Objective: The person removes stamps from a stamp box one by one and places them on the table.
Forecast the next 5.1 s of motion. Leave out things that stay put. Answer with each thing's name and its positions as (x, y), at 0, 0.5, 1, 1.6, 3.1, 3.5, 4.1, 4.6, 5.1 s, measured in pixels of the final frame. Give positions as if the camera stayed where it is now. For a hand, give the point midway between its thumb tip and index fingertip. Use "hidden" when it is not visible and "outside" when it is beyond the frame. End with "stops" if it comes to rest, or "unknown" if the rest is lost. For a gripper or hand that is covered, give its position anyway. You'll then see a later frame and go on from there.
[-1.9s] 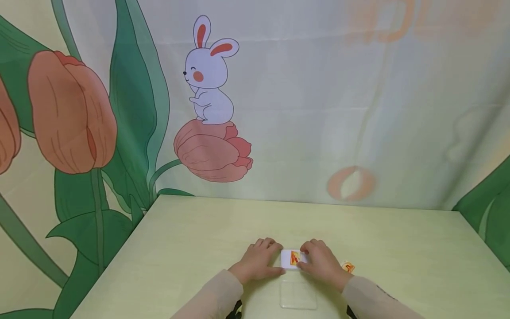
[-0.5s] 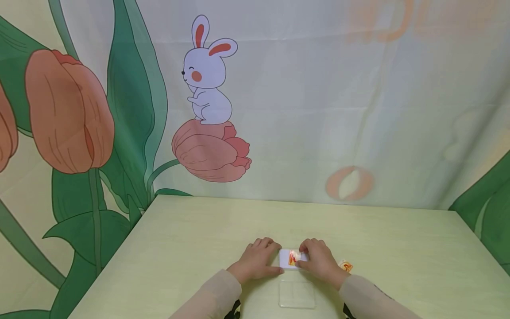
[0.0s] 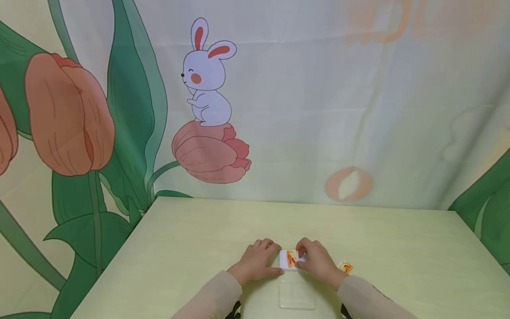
orange and white stamp: (293, 259) (293, 258) (293, 258) (294, 258) (313, 256) (319, 264) (324, 277) (331, 287) (331, 289)
right hand: (286, 247) (285, 245) (285, 246) (286, 243) (306, 240) (311, 248) (317, 258) (321, 267) (321, 269)

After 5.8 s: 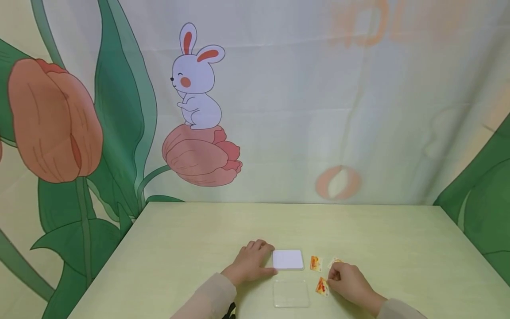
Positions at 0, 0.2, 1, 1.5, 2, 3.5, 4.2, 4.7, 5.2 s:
clear plastic box lid: (291, 294) (291, 294) (291, 294) (291, 294) (291, 294) (291, 294) (290, 297) (295, 285) (293, 278)
right hand: (315, 268) (316, 267) (305, 261) (290, 270) (284, 277) (283, 281) (282, 280) (285, 268) (284, 259)

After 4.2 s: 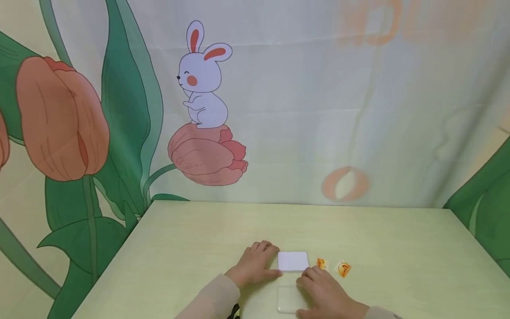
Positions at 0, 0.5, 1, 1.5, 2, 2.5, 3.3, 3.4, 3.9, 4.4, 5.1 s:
clear plastic box lid: (296, 300) (300, 288) (299, 280) (295, 270) (294, 263) (294, 259) stops
right hand: (287, 282) (291, 270) (290, 261) (286, 256) (286, 252) stops

